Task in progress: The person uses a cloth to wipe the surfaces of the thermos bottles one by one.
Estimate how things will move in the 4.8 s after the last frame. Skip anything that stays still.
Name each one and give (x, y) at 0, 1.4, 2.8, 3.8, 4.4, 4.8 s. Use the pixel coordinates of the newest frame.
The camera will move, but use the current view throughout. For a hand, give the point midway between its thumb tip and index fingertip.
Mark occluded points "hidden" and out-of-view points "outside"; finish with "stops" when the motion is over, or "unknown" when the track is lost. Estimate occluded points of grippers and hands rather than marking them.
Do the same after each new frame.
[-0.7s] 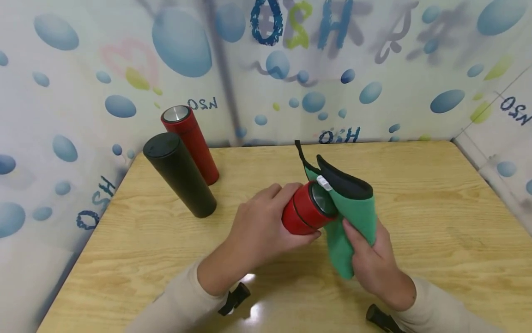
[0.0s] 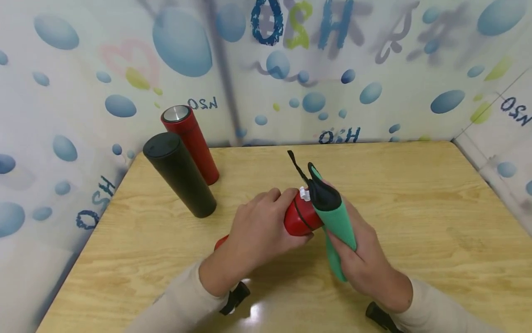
red thermos bottle: (283, 222) (278, 218) (283, 227) (257, 215) (257, 217) (258, 224)
green cloth with black trim: (334, 220) (331, 225) (332, 224) (322, 226) (321, 230) (322, 232)
left hand: (300, 215) (294, 213) (298, 222) (257, 202) (249, 208) (250, 216)

